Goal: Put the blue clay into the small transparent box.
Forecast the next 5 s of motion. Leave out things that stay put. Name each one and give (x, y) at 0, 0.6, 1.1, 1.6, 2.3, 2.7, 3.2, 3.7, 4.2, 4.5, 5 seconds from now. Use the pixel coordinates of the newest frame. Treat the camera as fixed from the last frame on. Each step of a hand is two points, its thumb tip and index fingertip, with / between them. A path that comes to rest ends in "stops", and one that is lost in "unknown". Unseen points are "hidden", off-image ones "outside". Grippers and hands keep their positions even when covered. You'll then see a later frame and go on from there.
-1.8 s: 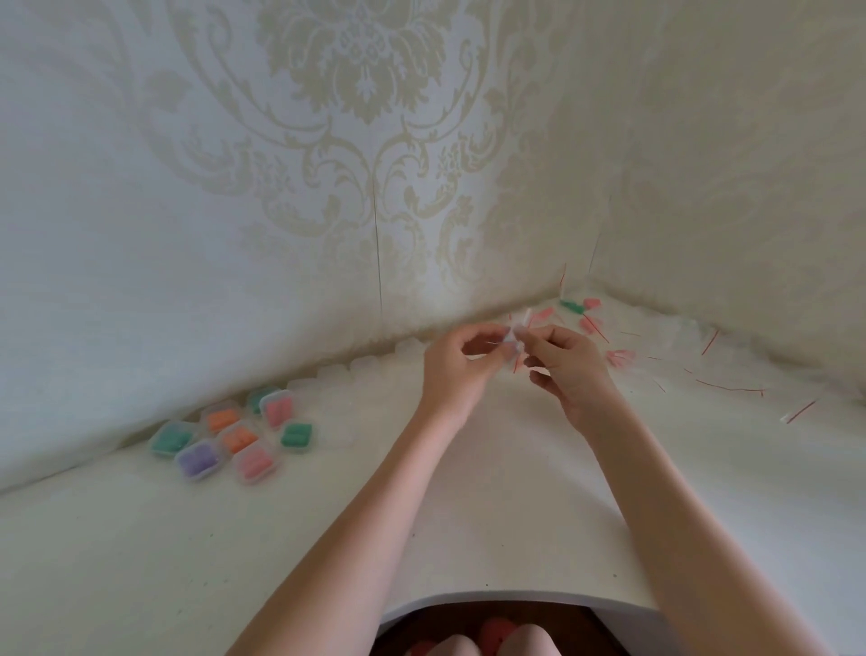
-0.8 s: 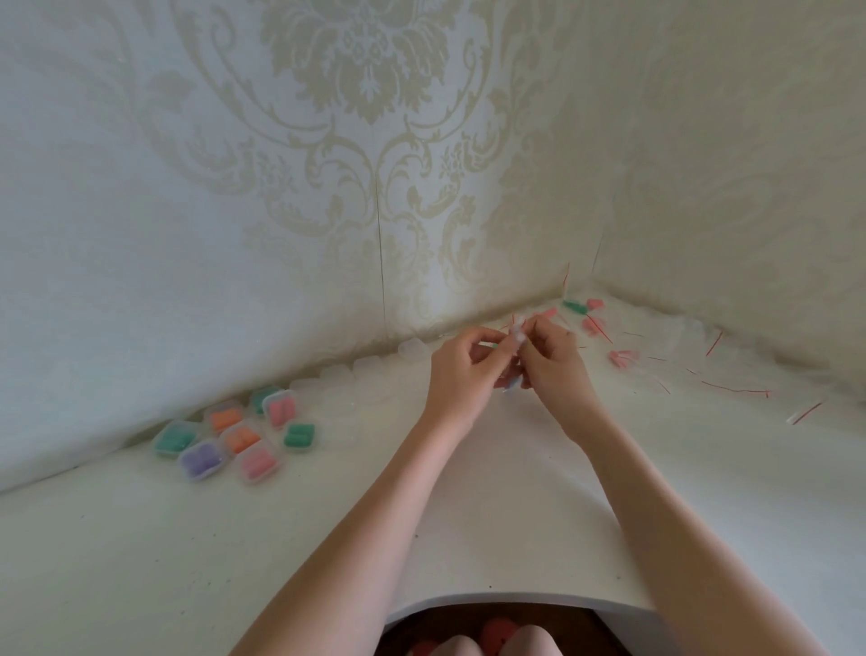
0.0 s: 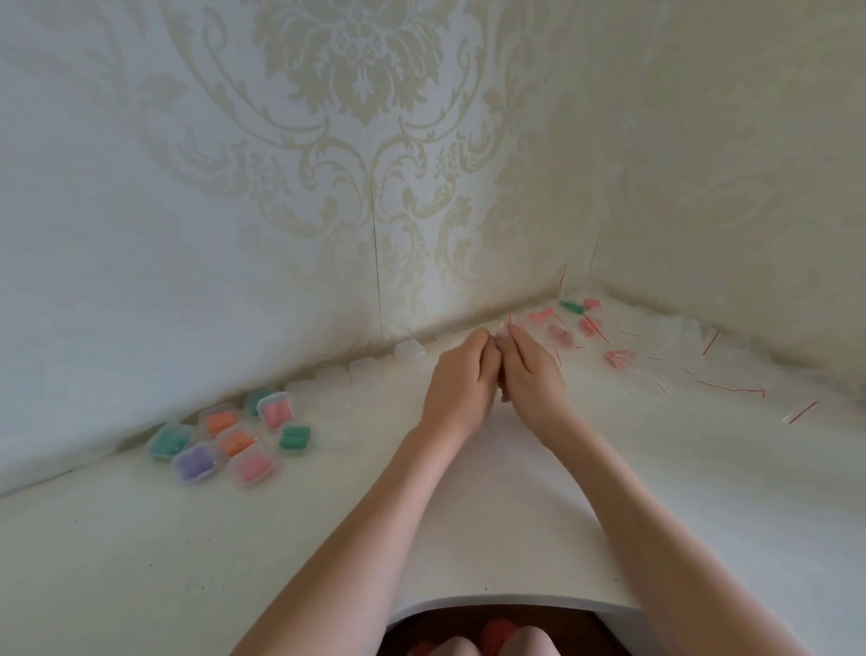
blue clay piece: hidden hidden (469, 339) (476, 333) (480, 340) (482, 352) (490, 346) (483, 341) (502, 335) (508, 336) (500, 344)
clear zip bag: (502, 338) (485, 346) (489, 330) (507, 344) (502, 352) (498, 347) (490, 344) (493, 342) (493, 338) (501, 333) (482, 335)
left hand: (489, 341)/(491, 369) (464, 330)/(463, 350) (519, 341)/(503, 342) (467, 326)/(470, 336) (475, 346)/(466, 344) (468, 337)/(449, 346) (475, 344)/(453, 341) (475, 343)/(441, 336) (463, 336)/(438, 336) (489, 343)/(467, 337) (466, 343)/(449, 339)
right hand: (504, 333)/(498, 364) (491, 339)/(506, 351) (517, 358)/(504, 374) (512, 353)/(487, 321) (487, 355)/(473, 324) (486, 343)/(485, 343) (480, 346)/(471, 342) (483, 347)/(479, 334) (487, 342)/(486, 337) (508, 345)/(494, 337) (484, 346)/(485, 343)

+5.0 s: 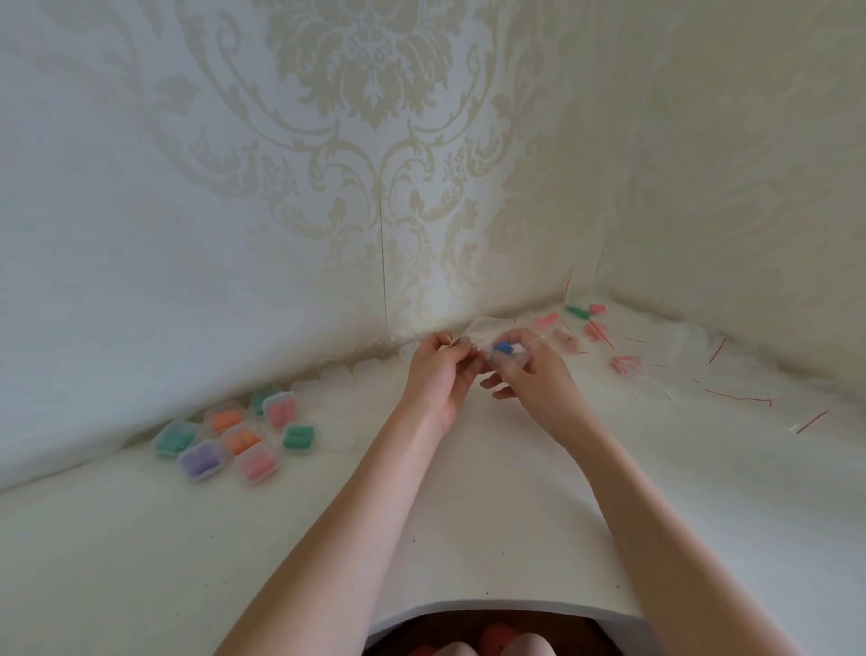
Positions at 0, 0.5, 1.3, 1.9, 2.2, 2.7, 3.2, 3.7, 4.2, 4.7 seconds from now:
blue clay piece: (505, 348) (519, 334) (459, 363) hidden hidden hidden hidden hidden hidden hidden
blue clay piece: hidden (505, 345) (460, 377) hidden hidden hidden hidden hidden hidden hidden
clear zip bag: (487, 338) (467, 342) (499, 329) (501, 348) (636, 338) hidden hidden hidden hidden hidden
small transparent box: hidden hidden hidden hidden hidden hidden hidden (390, 401) (397, 372) (393, 370)
left hand: (471, 347)/(455, 342) (423, 333)/(414, 332) (468, 345)/(465, 345) (496, 333)/(491, 337) (484, 329)/(480, 328) (482, 343)/(484, 352) (383, 368)/(384, 376) (392, 405)/(381, 401) (394, 358)/(397, 383) (398, 358)/(391, 387)
right hand: (489, 350)/(490, 346) (507, 343)/(505, 344) (493, 340)/(498, 285) (509, 363)/(501, 342) (631, 336)/(620, 325) (677, 373)/(693, 358) (606, 357)/(598, 342) (401, 400)/(399, 369) (402, 380)/(395, 355) (389, 379)/(393, 347)

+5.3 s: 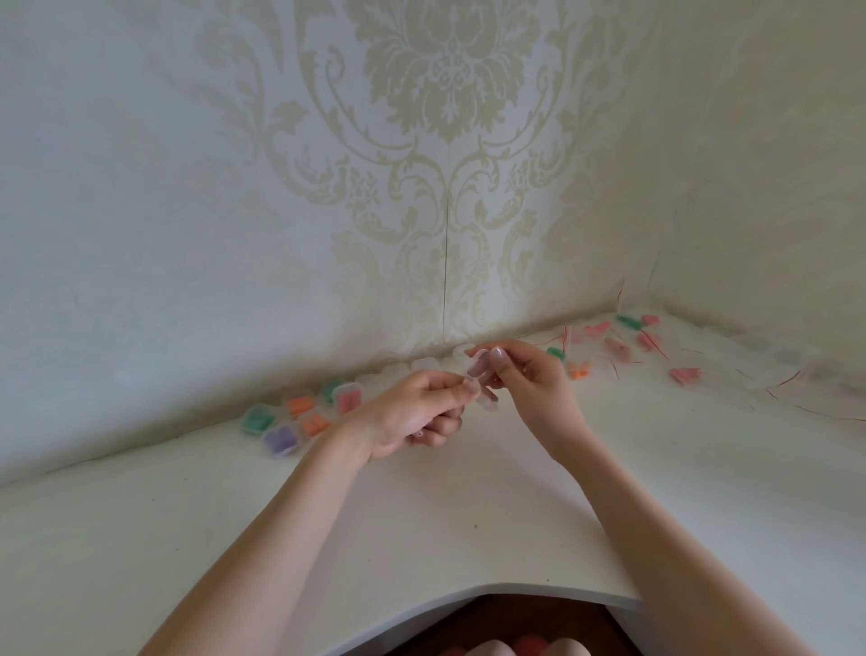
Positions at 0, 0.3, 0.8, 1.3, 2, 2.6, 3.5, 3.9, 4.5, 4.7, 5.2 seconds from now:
blue clay piece: hidden (437, 398) (437, 389) (468, 362) (461, 382) (443, 367) (458, 379) (457, 386) (468, 387) (467, 393) (396, 352)
blue clay piece: hidden (434, 409) hidden hidden hidden (438, 398) (468, 379) (469, 386) (475, 390) (473, 396) (396, 361)
small transparent box: (482, 379) (462, 370) (446, 353) (455, 371) (462, 381) (446, 358) (462, 377) (464, 381) (472, 382) (468, 387) (395, 356)
left hand: (486, 383)/(492, 406) (465, 373)/(484, 385) (429, 351)/(463, 361) (447, 367)/(471, 376) (459, 352)/(488, 383) (449, 351)/(468, 354) (455, 358)/(485, 367) (465, 360)/(482, 379) (469, 368)/(477, 363) (466, 370)/(471, 361) (384, 332)/(388, 345)
right hand: (491, 352)/(472, 360) (503, 339)/(498, 353) (440, 399)/(429, 379) (477, 355)/(476, 358) (465, 370)/(470, 372) (447, 401)/(435, 386) (472, 371)/(470, 361) (475, 358)/(460, 348) (479, 358)/(478, 350) (471, 369)/(469, 356) (489, 362)/(479, 358)

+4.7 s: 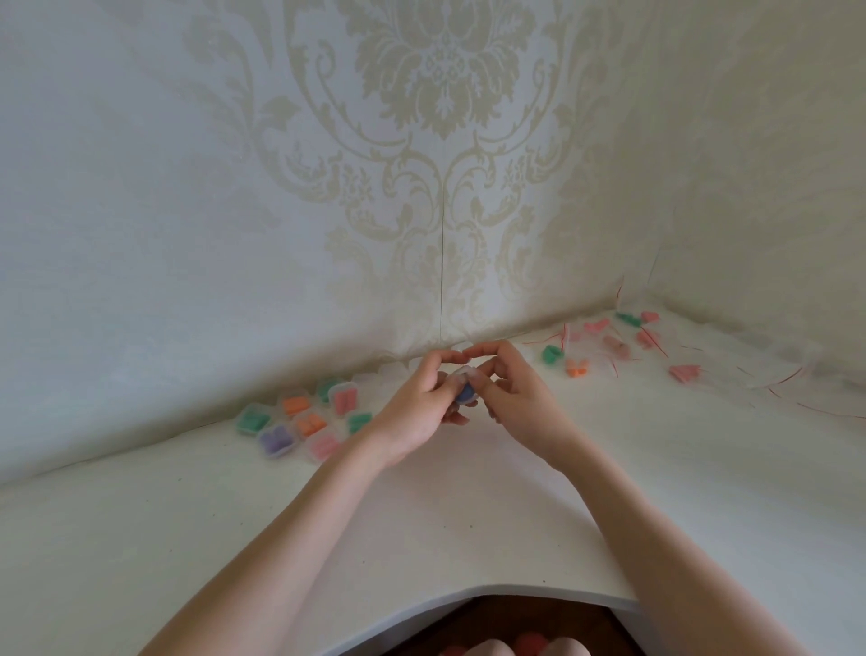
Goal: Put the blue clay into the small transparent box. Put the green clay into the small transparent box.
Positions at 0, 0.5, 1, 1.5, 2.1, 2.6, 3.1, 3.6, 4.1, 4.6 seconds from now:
blue clay piece: (463, 392) (392, 351) (350, 390) (341, 390) (330, 389) stops
blue clay piece: (470, 395) (392, 360) hidden hidden (332, 397) stops
small transparent box: (464, 385) (390, 355) (348, 387) (340, 389) (330, 390) stops
pair of green clay pieces: (551, 354) (551, 354) (551, 354) (551, 354) (551, 354) (551, 354) (532, 336) (528, 343) (516, 341) (511, 341)
clear zip bag with red stripe: (547, 346) (547, 346) (547, 346) (547, 346) (547, 346) (547, 346) (530, 362) (528, 365) (519, 363) (516, 356)
zip bag of orange clay: (576, 368) (576, 368) (576, 368) (576, 368) (576, 368) (582, 366) (562, 350) (551, 360) (607, 332) (614, 334)
left hand: (462, 369)/(468, 360) (379, 331)/(383, 343) (342, 370)/(358, 372) (342, 376)/(366, 369) (467, 389)/(478, 386) (544, 400)/(556, 392) (540, 357)/(536, 358) (529, 358)/(523, 365) (516, 351)/(517, 357) (501, 325)/(515, 347)
right hand: (467, 367)/(465, 355) (486, 360)/(475, 357) (516, 371)/(495, 366) (531, 372)/(506, 367) (692, 371)/(695, 336) (578, 369)/(569, 360) (569, 351)/(558, 349) (563, 356)/(559, 349) (603, 346)/(600, 312) (549, 361)/(536, 354)

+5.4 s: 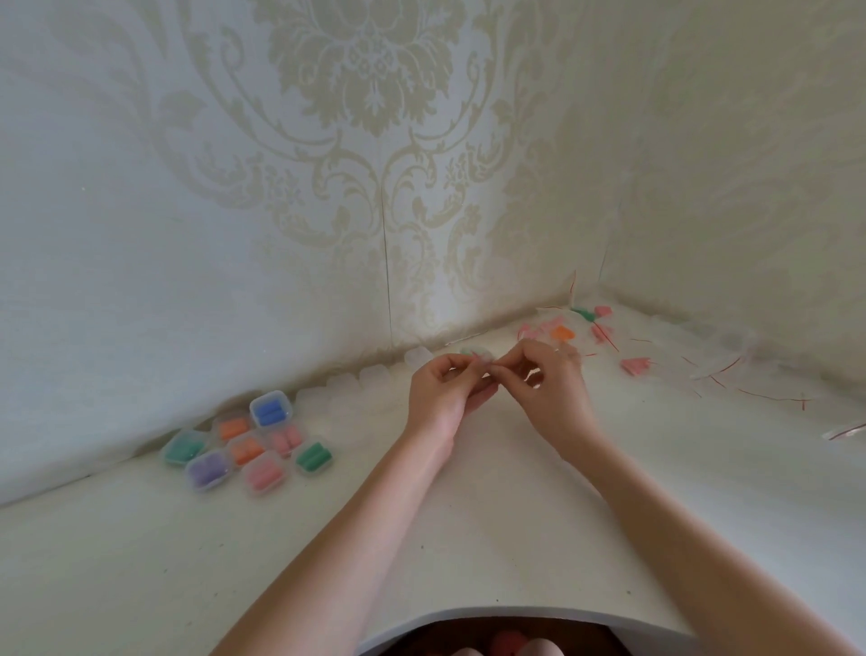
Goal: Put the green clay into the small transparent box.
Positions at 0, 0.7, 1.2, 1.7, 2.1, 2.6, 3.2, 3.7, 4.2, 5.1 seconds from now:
pair of green clay pieces: hidden hidden (497, 380) (490, 346) (486, 361) (489, 371) (531, 340) (548, 375) hidden hidden
clear zip bag with red stripe: (483, 363) (494, 372) (496, 380) (512, 348) (510, 363) (500, 370) (481, 355) (474, 351) (544, 326) hidden
left hand: (489, 360)/(484, 368) (484, 363)/(481, 390) (483, 354)/(474, 386) (523, 366)/(514, 379) (474, 353)/(477, 355) (467, 363)/(446, 364) (432, 347)/(431, 344) (427, 354)/(424, 355) (478, 349)/(463, 349) (457, 383)/(445, 361)
right hand: (495, 369)/(499, 376) (502, 368)/(514, 384) (514, 367)/(512, 366) (511, 371)/(492, 336) (500, 360)/(489, 328) (494, 376)/(486, 360) (531, 341)/(524, 340) (555, 385)/(555, 365) (564, 336)/(562, 353) (532, 350)/(527, 369)

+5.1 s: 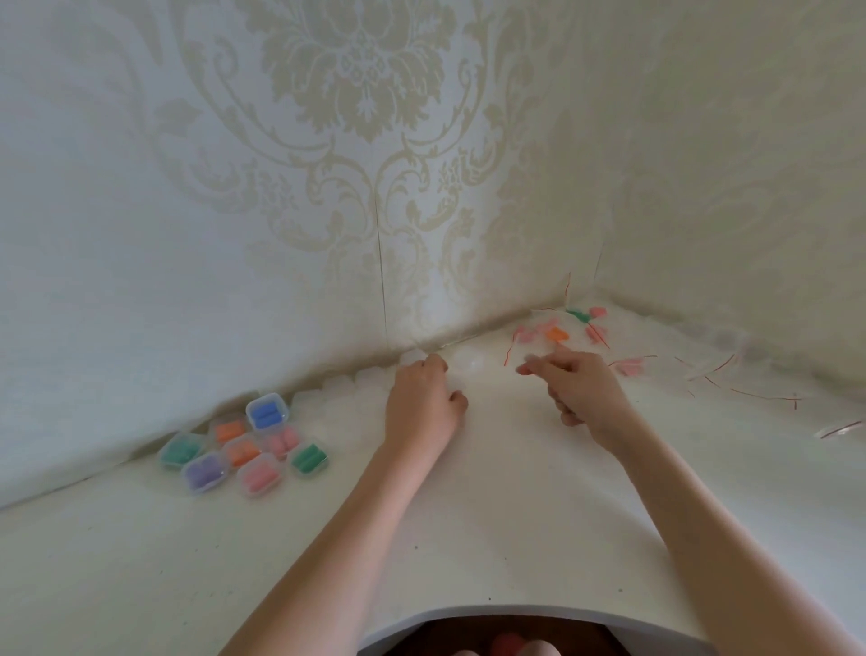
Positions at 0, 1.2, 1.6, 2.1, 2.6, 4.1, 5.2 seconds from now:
pair of green clay pieces: hidden hidden hidden (549, 382) (541, 385) (500, 378) (502, 379)
left hand: (452, 385)/(440, 363) (505, 386)/(488, 347) (490, 398)/(492, 369) (500, 387)/(492, 363) (483, 353)/(496, 373) (487, 362)/(497, 370) (491, 379)/(506, 378)
right hand: (526, 352)/(521, 370) (493, 373)/(488, 352) (504, 371)/(506, 396) (509, 371)/(490, 352) (487, 371)/(495, 374) (500, 377)/(495, 369) (506, 355)/(509, 364)

